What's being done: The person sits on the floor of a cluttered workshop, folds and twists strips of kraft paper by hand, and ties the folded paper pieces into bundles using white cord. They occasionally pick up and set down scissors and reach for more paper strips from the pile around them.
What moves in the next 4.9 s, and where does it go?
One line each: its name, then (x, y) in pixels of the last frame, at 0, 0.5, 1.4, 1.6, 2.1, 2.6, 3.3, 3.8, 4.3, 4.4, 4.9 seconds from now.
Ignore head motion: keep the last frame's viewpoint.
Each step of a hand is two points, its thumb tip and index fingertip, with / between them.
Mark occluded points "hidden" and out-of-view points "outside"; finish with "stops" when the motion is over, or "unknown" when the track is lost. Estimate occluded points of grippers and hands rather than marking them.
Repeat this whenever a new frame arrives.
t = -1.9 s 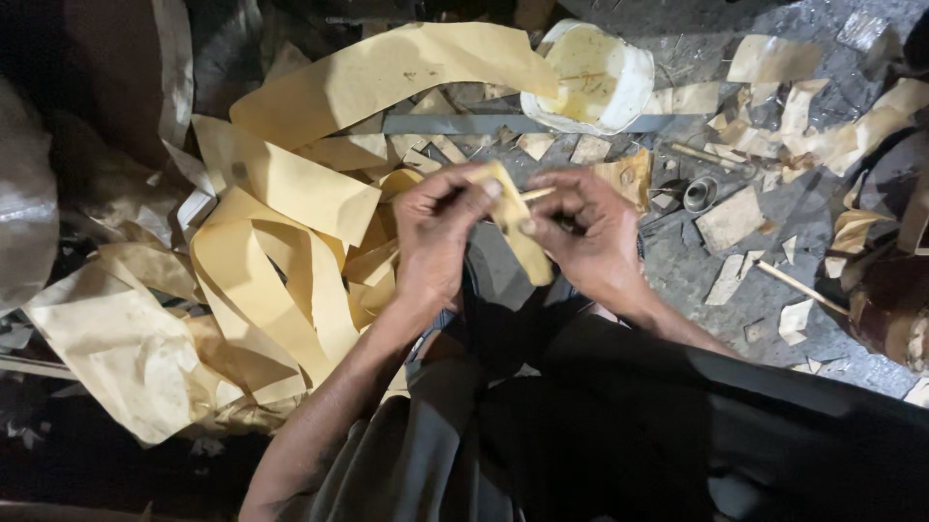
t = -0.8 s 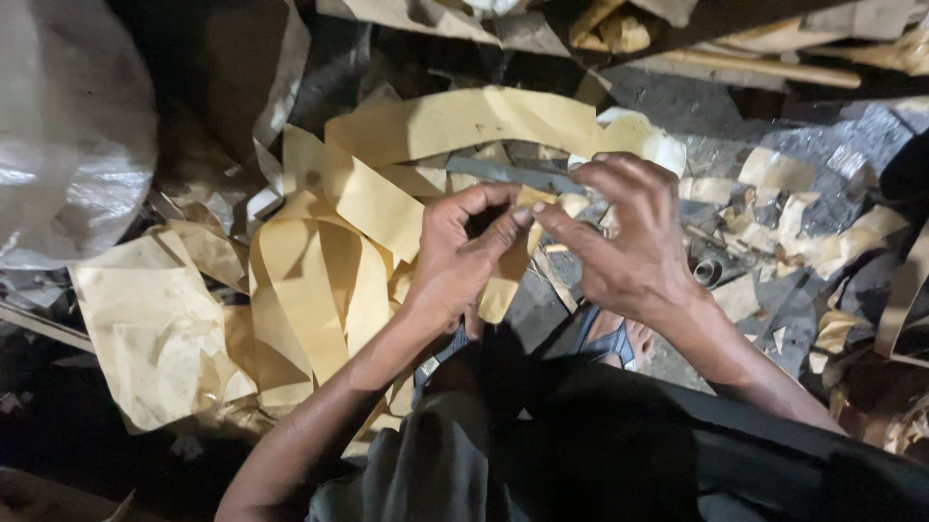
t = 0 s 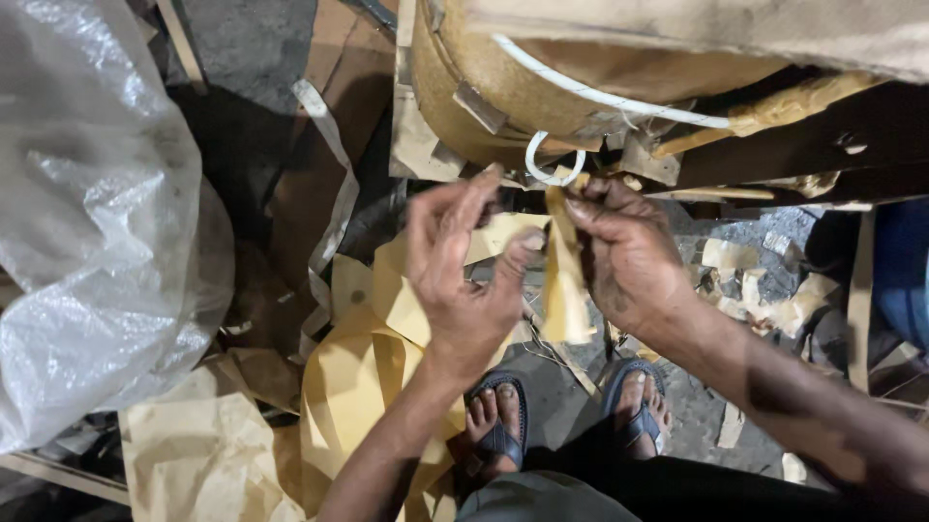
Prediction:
short kraft paper strip: (563, 268) (545, 193) (540, 183) (533, 192) (535, 221) (551, 212) (556, 112) (542, 153) (536, 178) (544, 177) (527, 186)
left hand: (540, 230)/(505, 179) (538, 186)/(535, 148) (534, 198)/(546, 183) (509, 215)/(521, 204) (527, 175)/(544, 143) (531, 185)/(534, 151) (544, 165)/(522, 141) (521, 173)/(515, 140) (524, 194)/(498, 151) (539, 195)/(521, 153) (510, 203)/(462, 152)
right hand: (575, 205)/(576, 195) (557, 187)/(549, 159) (547, 178)/(536, 146) (538, 195)/(538, 167) (545, 211)/(551, 173) (608, 169)/(587, 187) (570, 164)/(577, 127) (553, 176)/(571, 132) (568, 187)/(569, 140) (577, 175)/(578, 129) (556, 183)/(558, 159)

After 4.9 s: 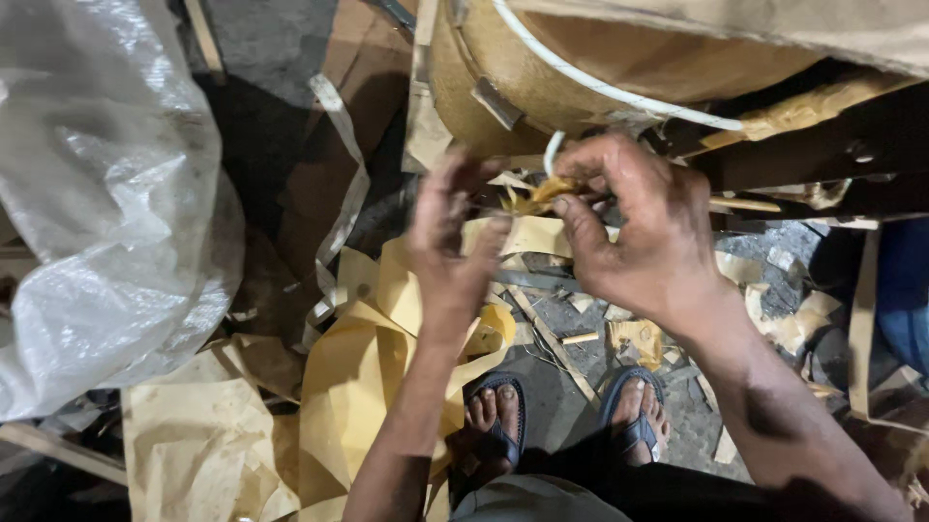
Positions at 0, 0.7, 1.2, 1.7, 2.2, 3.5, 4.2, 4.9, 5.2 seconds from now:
short kraft paper strip: (540, 194) (538, 216) (545, 217) (563, 192) (574, 142) (538, 180) (525, 178) (551, 190) (553, 186)
left hand: (522, 209)/(478, 157) (541, 233)/(542, 239) (451, 191)/(479, 182) (550, 183)/(539, 156) (543, 166)/(541, 150) (532, 201)/(510, 215) (512, 185)/(505, 172) (536, 168)/(533, 191) (482, 168)/(485, 145)
right hand: (569, 192)/(572, 168) (566, 181)/(558, 174) (566, 167)/(580, 162) (588, 173)/(614, 150) (633, 194)/(645, 178) (619, 191)/(594, 154) (564, 176)/(559, 161) (573, 189)/(568, 182) (571, 170)/(591, 156)

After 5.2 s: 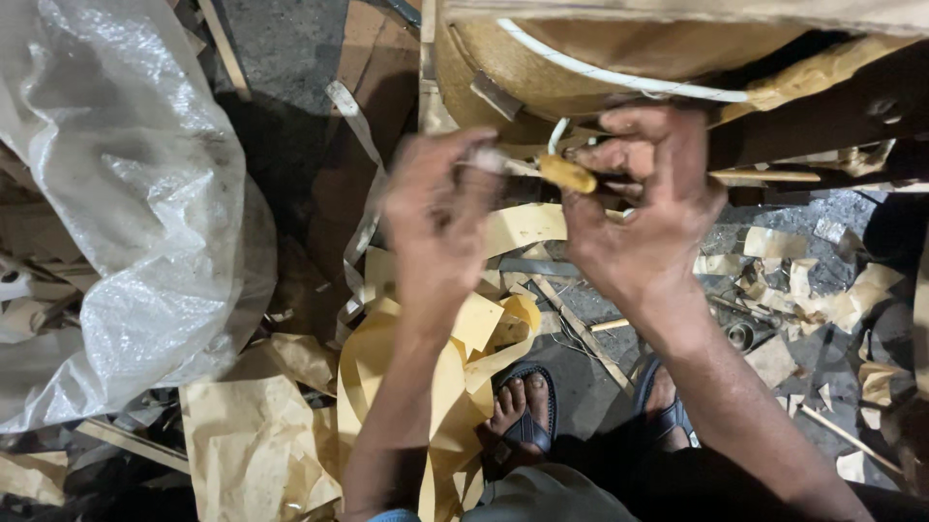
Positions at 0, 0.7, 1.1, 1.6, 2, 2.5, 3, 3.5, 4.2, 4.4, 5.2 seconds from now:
short kraft paper strip: (565, 173) (575, 130) (567, 128) (560, 159) (540, 164) (545, 164) (542, 166) (550, 163) (541, 172) (538, 156) (533, 178)
left hand: (490, 160)/(492, 137) (550, 141)/(558, 145) (543, 155)/(544, 134) (520, 157)/(524, 127) (545, 186)/(534, 169) (531, 183)/(518, 193) (533, 187)/(515, 195) (543, 184)/(542, 212) (516, 199)/(524, 188) (515, 179)/(524, 163) (487, 165)/(525, 155)
right hand: (583, 154)/(602, 138) (611, 168)/(655, 144) (566, 217)/(574, 127) (550, 194)/(549, 152) (574, 172)/(571, 151) (578, 174)/(577, 150) (577, 173)/(587, 145) (550, 163)/(570, 168) (554, 182)/(543, 177) (540, 194)/(542, 186) (504, 196)/(523, 170)

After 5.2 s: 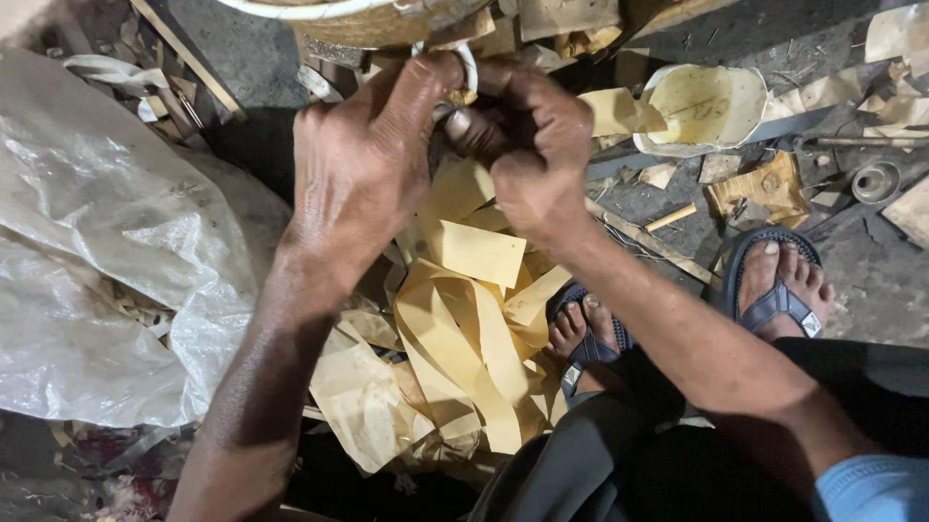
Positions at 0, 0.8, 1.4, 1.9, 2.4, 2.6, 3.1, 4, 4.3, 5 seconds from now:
short kraft paper strip: (459, 99) (446, 78) (437, 62) stops
left hand: (422, 100)/(444, 74) (419, 110)/(433, 60) (404, 109)/(396, 78) (402, 87)/(409, 100) (470, 87)/(498, 53) (473, 132)/(488, 108) (568, 212)/(569, 178) outside (834, 9)/outside (739, 14)/outside
right hand: (460, 124)/(464, 87) (486, 184)/(476, 159) (475, 233)/(470, 206) (489, 226)/(490, 202) (677, 273)/(619, 265) (907, 98)/(858, 64) outside outside unknown

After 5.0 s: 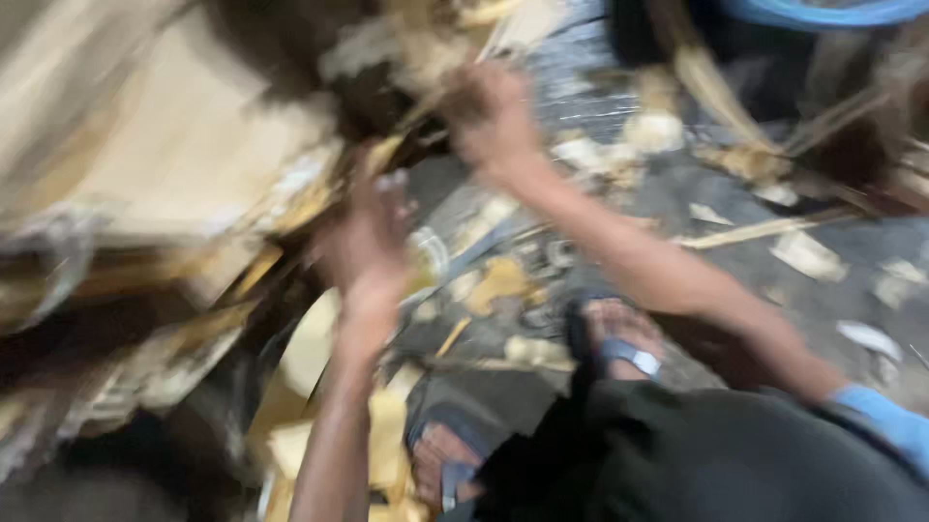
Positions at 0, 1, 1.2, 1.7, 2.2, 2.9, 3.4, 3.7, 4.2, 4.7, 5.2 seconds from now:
bunch of long yellow kraft paper strips: (363, 442) (363, 442) (363, 442) (363, 442) (329, 482) outside outside stops
left hand: (387, 210)/(364, 163) (454, 393)/(463, 363) (457, 378)/(459, 360) (540, 373)/(545, 369) (382, 427)/(322, 408) outside outside (299, 446)/(288, 441) outside unknown
right hand: (430, 79)/(440, 70) (752, 92)/(769, 25) (644, 165)/(626, 113) (570, 333)/(528, 300) (521, 255)/(466, 247) (601, 301)/(538, 275) (582, 289)/(537, 271) (567, 268)/(533, 264) (546, 290)/(527, 281) (574, 263)/(546, 249) (588, 261)/(562, 247)

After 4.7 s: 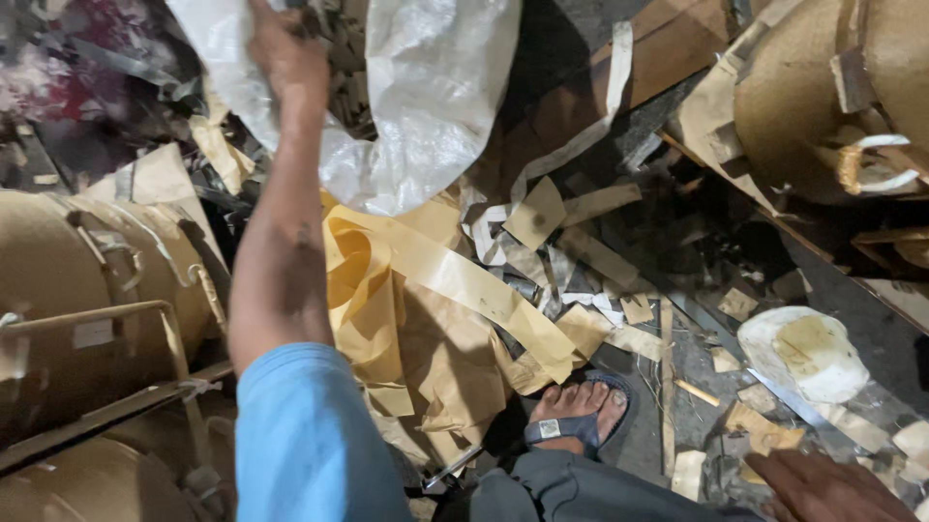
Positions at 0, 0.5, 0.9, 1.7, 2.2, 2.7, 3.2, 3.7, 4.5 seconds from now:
roll of white tape: (321, 31) (324, 35) (295, 85) (662, 403) (608, 353) (607, 346) (608, 352) (710, 371) (805, 458)
white plastic glue tub: (803, 352) (803, 352) (803, 352) (803, 352) (803, 352) (718, 303) (639, 257) (738, 260) hidden
right hand: (771, 507)/(762, 462) (768, 516)/(756, 473) (774, 518)/(771, 469) (778, 496)/(757, 464) outside outside outside outside/(773, 491) (864, 505)/(860, 490)

